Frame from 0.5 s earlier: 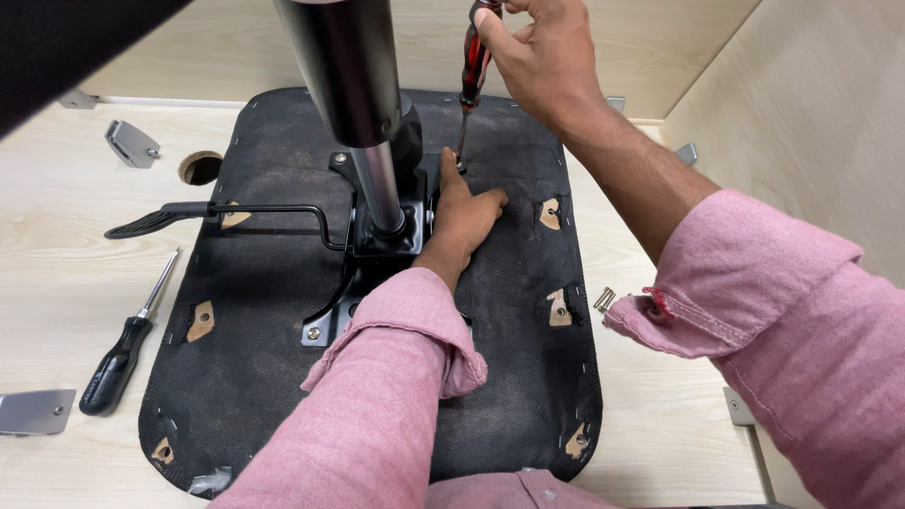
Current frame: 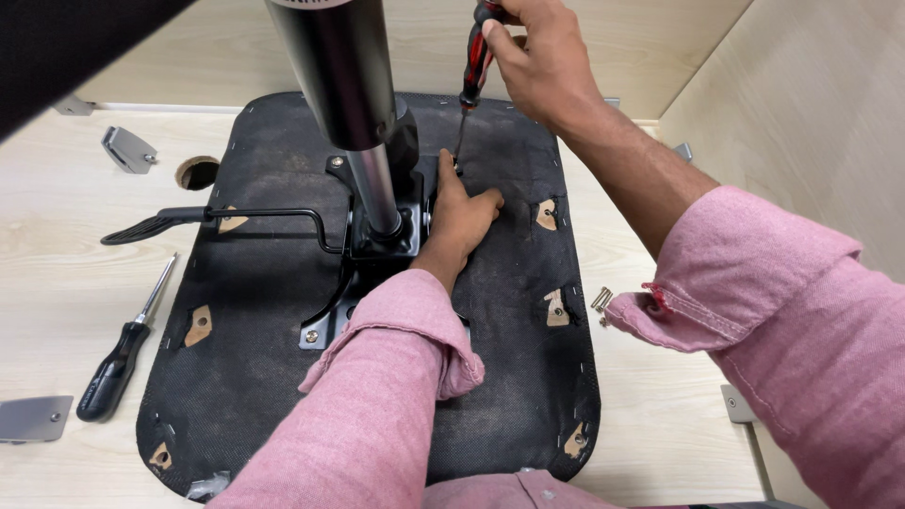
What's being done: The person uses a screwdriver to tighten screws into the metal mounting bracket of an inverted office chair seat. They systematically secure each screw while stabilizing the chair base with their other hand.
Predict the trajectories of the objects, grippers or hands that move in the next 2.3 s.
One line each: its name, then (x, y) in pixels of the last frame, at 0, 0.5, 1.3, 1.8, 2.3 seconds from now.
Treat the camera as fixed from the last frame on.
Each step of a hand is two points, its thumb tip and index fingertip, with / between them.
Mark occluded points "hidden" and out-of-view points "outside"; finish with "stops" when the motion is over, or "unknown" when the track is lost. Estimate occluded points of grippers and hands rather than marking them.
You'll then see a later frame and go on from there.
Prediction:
right hand: (491, 21)/(483, 13) (491, 36)/(487, 18) (476, 40)/(487, 15) (482, 42)/(486, 14) (484, 43)/(485, 11)

